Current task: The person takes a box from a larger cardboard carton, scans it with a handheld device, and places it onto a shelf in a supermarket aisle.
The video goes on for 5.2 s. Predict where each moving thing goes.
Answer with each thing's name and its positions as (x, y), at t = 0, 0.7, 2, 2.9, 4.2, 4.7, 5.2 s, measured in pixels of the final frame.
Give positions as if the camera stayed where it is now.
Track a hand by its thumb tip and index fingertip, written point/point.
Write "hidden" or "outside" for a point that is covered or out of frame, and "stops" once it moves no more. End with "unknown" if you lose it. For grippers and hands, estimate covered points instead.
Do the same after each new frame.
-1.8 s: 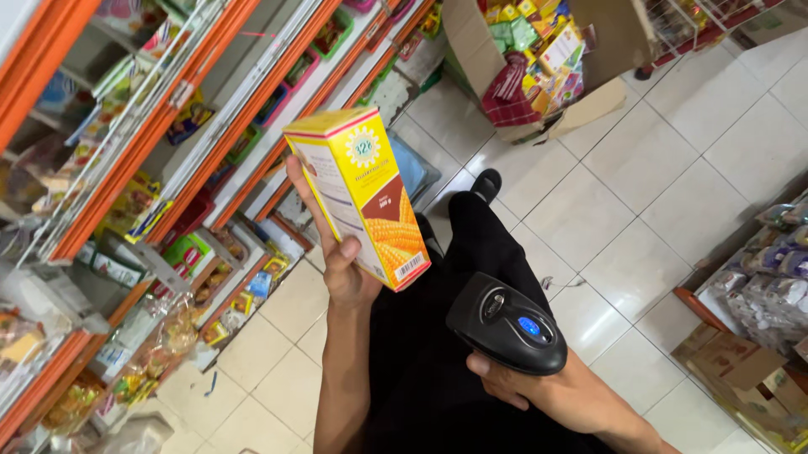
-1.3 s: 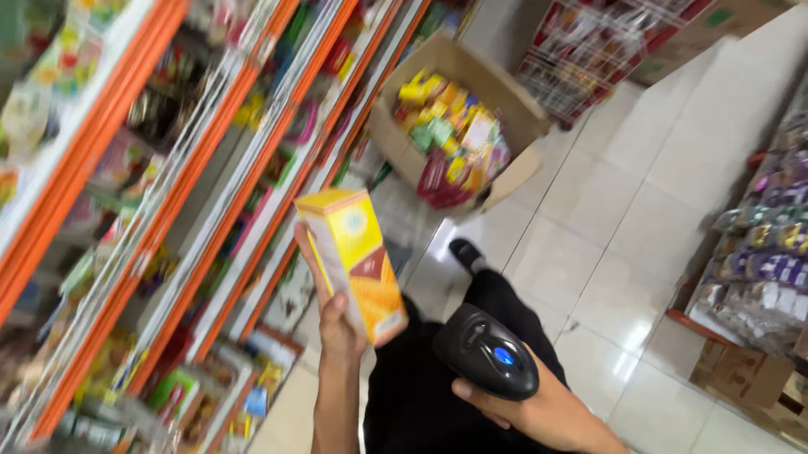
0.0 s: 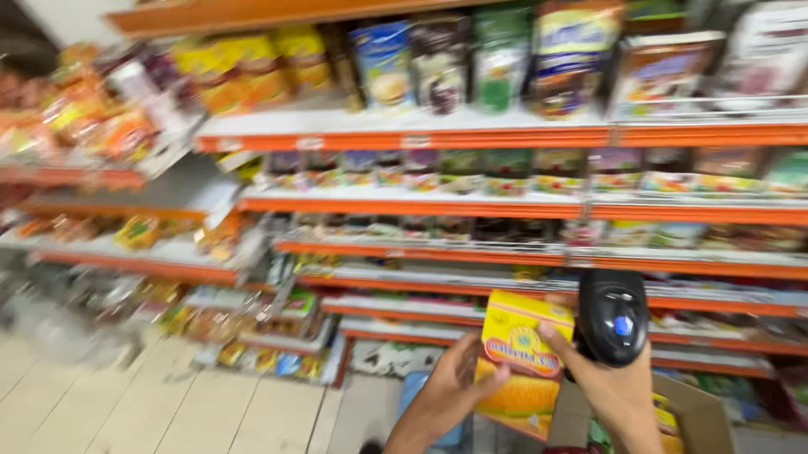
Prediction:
black handheld barcode scanner: (612, 318) (310, 146) (256, 94) (268, 86) (392, 322) outside outside
yellow Maizena cornstarch box: (523, 363) (278, 113) (217, 81) (222, 84) (218, 72) hidden hidden
left hand: (505, 372)/(503, 335) (241, 117)/(237, 106) (219, 85)/(140, 45) (222, 88)/(151, 41) (364, 310)/(390, 307) outside outside
right hand: (546, 329)/(562, 308) (279, 159)/(293, 144) (228, 82)/(262, 81) (241, 71)/(282, 80) (393, 322)/(383, 320) outside outside

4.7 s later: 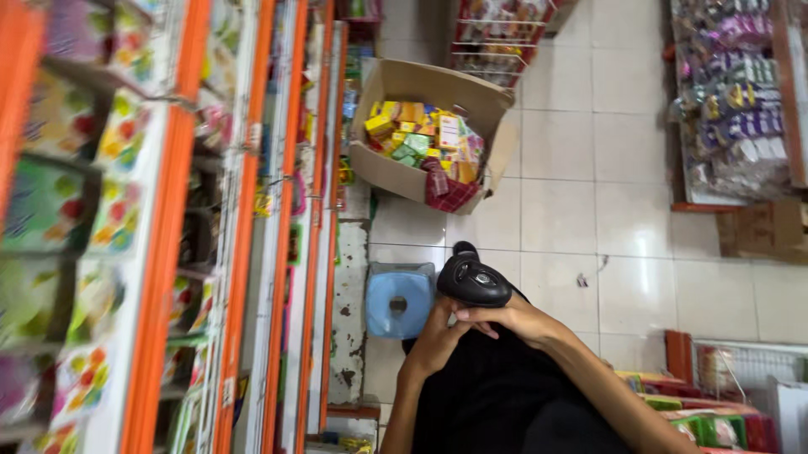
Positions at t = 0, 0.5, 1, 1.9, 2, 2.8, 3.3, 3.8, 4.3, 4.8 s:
black handheld barcode scanner: (473, 282) (525, 175) (545, 142) (520, 151) (518, 162) (538, 160) (537, 146) (527, 182) (515, 283) outside
yellow Maizena cornstarch box: (404, 113) (404, 113) (404, 113) (404, 113) (404, 113) (438, 120) (454, 103) (512, 204) (414, 289) (344, 436)
left hand: (474, 312)/(480, 309) (520, 195)/(520, 193) (489, 165)/(477, 168) (444, 135)/(432, 125) (449, 124)/(433, 112) (457, 127)/(424, 103) (471, 119)/(450, 86) (539, 221)/(481, 178) (453, 332)/(340, 294) outside
right hand: (461, 315)/(461, 315) (516, 190)/(515, 197) (532, 154)/(537, 158) (512, 161)/(511, 159) (511, 171)/(510, 169) (527, 169)/(529, 173) (523, 154)/(524, 158) (525, 195)/(514, 208) (500, 316)/(490, 283) outside

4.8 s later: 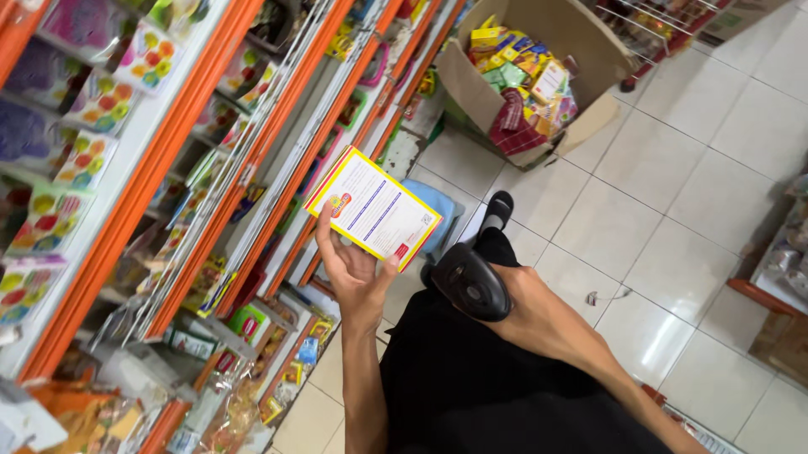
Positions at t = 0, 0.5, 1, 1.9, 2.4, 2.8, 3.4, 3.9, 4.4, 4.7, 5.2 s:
black handheld barcode scanner: (470, 282) (452, 365) (442, 353) (443, 307) (152, 397) outside outside outside outside outside (314, 244)
yellow Maizena cornstarch box: (374, 209) (311, 317) (310, 315) (332, 308) (109, 448) outside outside outside outside outside outside
left hand: (397, 254)/(325, 202) (280, 330)/(268, 298) (297, 338)/(266, 310) (375, 334)/(271, 311) outside/(25, 430) outside outside outside outside outside (216, 273)/(154, 273)
right hand: (467, 307)/(476, 299) (442, 406)/(437, 383) (432, 392)/(447, 396) (395, 345)/(397, 304) outside/(138, 427) outside outside outside outside outside (285, 266)/(292, 255)

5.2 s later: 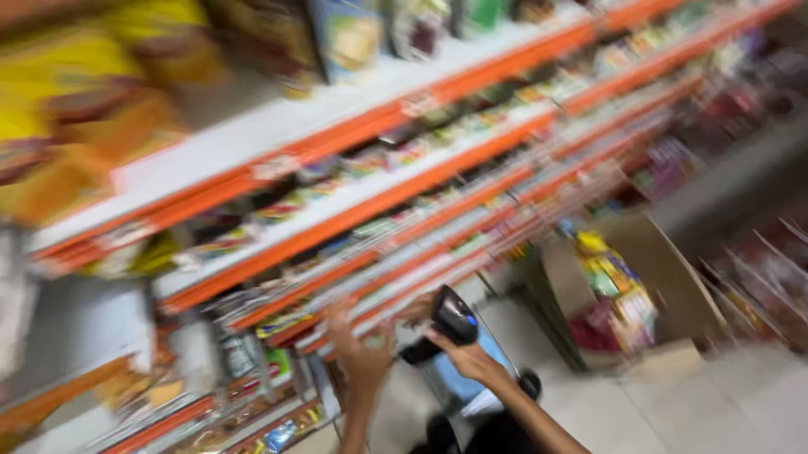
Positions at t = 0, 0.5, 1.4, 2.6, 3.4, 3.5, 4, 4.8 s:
black handheld barcode scanner: (451, 320) (619, 365) (603, 310) (589, 306) (617, 312) (616, 308) (608, 341) (601, 346)
yellow Maizena cornstarch box: hidden (620, 301) (620, 301) (621, 292) (706, 293) (729, 290) (679, 304) (671, 315)
left hand: (384, 318)/(350, 302) (614, 410)/(618, 367) (620, 325)/(609, 328) (603, 318)/(594, 323) (629, 332)/(621, 335) (628, 329)/(618, 328) (627, 363)/(611, 362) (621, 366)/(601, 370)
right hand: (423, 331)/(426, 323) (603, 360)/(601, 358) (608, 316)/(605, 321) (615, 309)/(626, 304) (695, 281)/(667, 280) (703, 281)/(682, 288) (709, 306)/(667, 290) (707, 316)/(661, 299)

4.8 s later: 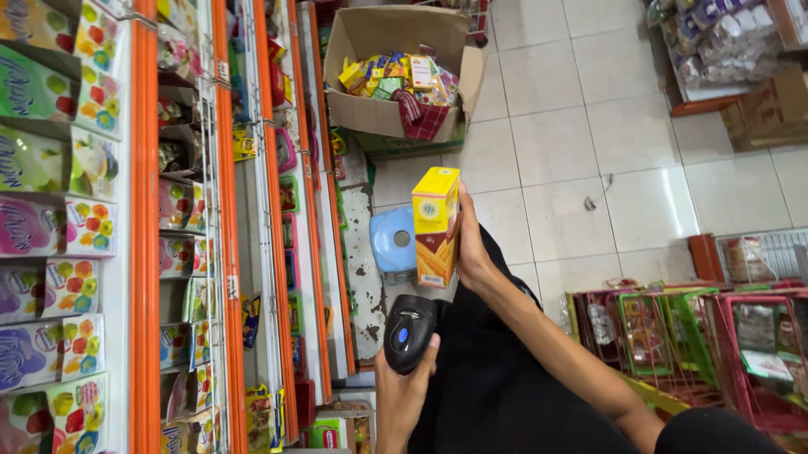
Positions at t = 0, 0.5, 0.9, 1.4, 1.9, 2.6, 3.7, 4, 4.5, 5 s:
black handheld barcode scanner: (410, 333) (268, 424) outside outside outside outside (436, 186) (416, 168) (426, 191) (420, 189)
yellow Maizena cornstarch box: (437, 228) (371, 373) outside outside outside outside stops
small yellow Maizena cornstarch box: (420, 72) (420, 72) (420, 72) (420, 72) (420, 72) (420, 72) (420, 72) (420, 72) (449, 123) (463, 124)
left hand: (437, 338)/(431, 351) (323, 409)/(298, 383) outside outside outside outside (452, 195)/(443, 183) (436, 177)/(435, 177) (444, 195)/(443, 199) (437, 195)/(435, 199)
right hand: (465, 189)/(428, 201) (374, 340)/(372, 356) outside outside outside outside (449, 212)/(447, 194) (458, 152)/(456, 156) (440, 150)/(462, 140) (482, 144)/(484, 146)

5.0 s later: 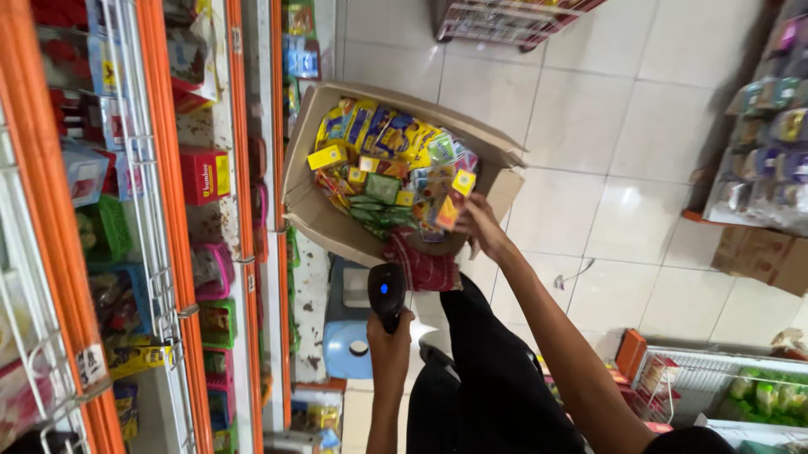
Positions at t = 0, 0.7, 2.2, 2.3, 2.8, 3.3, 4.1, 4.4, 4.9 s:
black handheld barcode scanner: (386, 293) outside outside outside outside outside outside outside outside
small yellow Maizena cornstarch box: (454, 199) (433, 440) outside outside hidden outside outside outside hidden
left hand: (408, 310)/(404, 309) outside outside outside outside outside outside outside outside
right hand: (467, 202)/(468, 196) (459, 335)/(408, 379) outside outside unknown

